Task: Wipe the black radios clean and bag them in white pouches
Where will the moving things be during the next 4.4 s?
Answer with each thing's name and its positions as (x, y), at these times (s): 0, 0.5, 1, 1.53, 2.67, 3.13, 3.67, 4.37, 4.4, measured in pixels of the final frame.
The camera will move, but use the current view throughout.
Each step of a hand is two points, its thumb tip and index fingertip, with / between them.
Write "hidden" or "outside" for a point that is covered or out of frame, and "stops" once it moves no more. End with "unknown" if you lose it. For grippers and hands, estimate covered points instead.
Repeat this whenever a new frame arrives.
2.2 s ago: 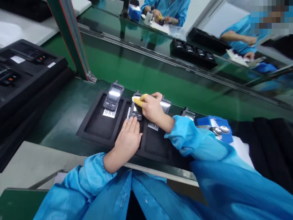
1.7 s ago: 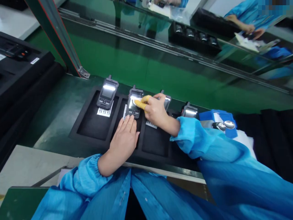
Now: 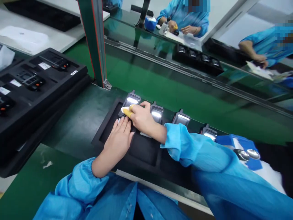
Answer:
small white cleaning wipe: (125, 110) (125, 107) (127, 104) (123, 112) (217, 186) (216, 187) (216, 187) hidden hidden
white pouch: hidden hidden hidden hidden hidden (273, 189) outside (193, 196) (190, 197)
left hand: (132, 131)/(130, 121) (132, 131)/(130, 121) (132, 131)/(130, 121) (128, 131)/(130, 127) unknown
right hand: (129, 110)/(127, 113) (131, 107)/(128, 110) (132, 106)/(129, 109) (127, 118)/(125, 120) (239, 191)/(238, 189) (289, 188)/(289, 187) outside (232, 201)/(202, 141) (231, 202)/(194, 147)

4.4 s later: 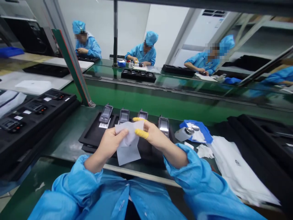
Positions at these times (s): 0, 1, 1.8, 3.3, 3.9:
black radio: (106, 114) hidden (109, 111) (117, 126) (115, 129)
white pouch: (128, 142) (95, 140) (105, 144) (122, 142) (121, 130)
left hand: (131, 129)/(129, 132) (88, 133)/(89, 139) (101, 133)/(102, 139) (117, 137)/(117, 130) (104, 121)/(113, 120)

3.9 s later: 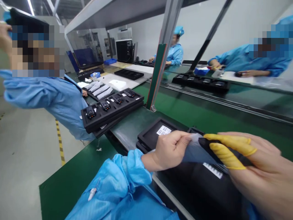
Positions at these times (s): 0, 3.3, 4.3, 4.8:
black radio: (193, 138) (193, 138) (191, 138) (210, 138)
white pouch: (197, 152) (159, 126) stops
white pouch: hidden hidden (187, 160) (178, 159)
left hand: (190, 134)/(195, 137) (231, 169)/(225, 155) (191, 141)/(182, 143) (194, 150)/(184, 149)

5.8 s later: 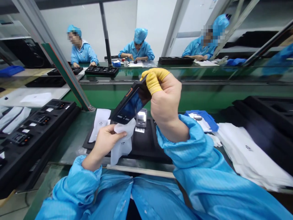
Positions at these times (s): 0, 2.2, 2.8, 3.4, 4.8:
black radio: (141, 119) (141, 119) (141, 119) (142, 118) (152, 140)
white pouch: (123, 141) (124, 114) stops
white pouch: hidden (231, 136) (180, 135) (130, 135) (126, 128)
left hand: (128, 134)/(124, 132) (133, 113)/(131, 104) (171, 119)/(168, 117) (126, 119)/(125, 119) (128, 111)/(127, 116)
right hand: (149, 72)/(139, 74) (236, 129)/(242, 130) (175, 116)/(174, 116) (138, 105)/(141, 108) (142, 109)/(141, 113)

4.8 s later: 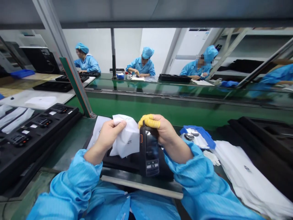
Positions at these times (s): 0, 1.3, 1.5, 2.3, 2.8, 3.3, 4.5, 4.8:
black radio: (150, 150) (169, 117) (157, 117) (151, 125) (160, 128) (160, 138) hidden hidden
white pouch: (125, 137) (130, 137) (132, 145) (136, 141) (149, 135) (159, 125) (145, 154) (145, 154)
white pouch: hidden hidden hidden hidden hidden hidden (233, 155) (243, 159)
left hand: (129, 121)/(127, 125) (141, 138)/(134, 134) (143, 138)/(136, 136) (144, 130)/(142, 132) (147, 123)/(148, 125) (158, 114)/(156, 116) (150, 123)/(147, 118) (156, 128)/(151, 123)
right hand: (143, 120)/(141, 124) (182, 90)/(182, 94) (167, 92)/(167, 95) (147, 103)/(147, 108) (156, 106)/(156, 109) (177, 128)/(157, 114) (238, 144)/(242, 143) (248, 143)/(247, 145)

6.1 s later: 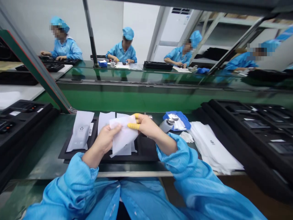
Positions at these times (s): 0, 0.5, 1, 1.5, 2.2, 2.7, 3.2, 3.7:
black radio: (148, 124) (148, 123) (157, 103) (140, 110) (139, 108) (138, 101) (137, 103) (134, 106)
white pouch: (123, 134) (120, 133) (120, 132) (118, 138) (117, 137) stops
left hand: (123, 123)/(123, 124) (124, 127)/(119, 126) (128, 130)/(126, 127) (128, 128)/(124, 127) (116, 121)/(118, 129) (117, 121)/(118, 123) (116, 120)/(117, 122) (113, 119)/(115, 127)
right hand: (125, 122)/(129, 119) (142, 108)/(143, 111) (179, 74)/(172, 80) (152, 81)/(147, 88) (149, 81)/(146, 88) (151, 74)/(147, 81) (147, 77)/(143, 84) (143, 80)/(142, 86)

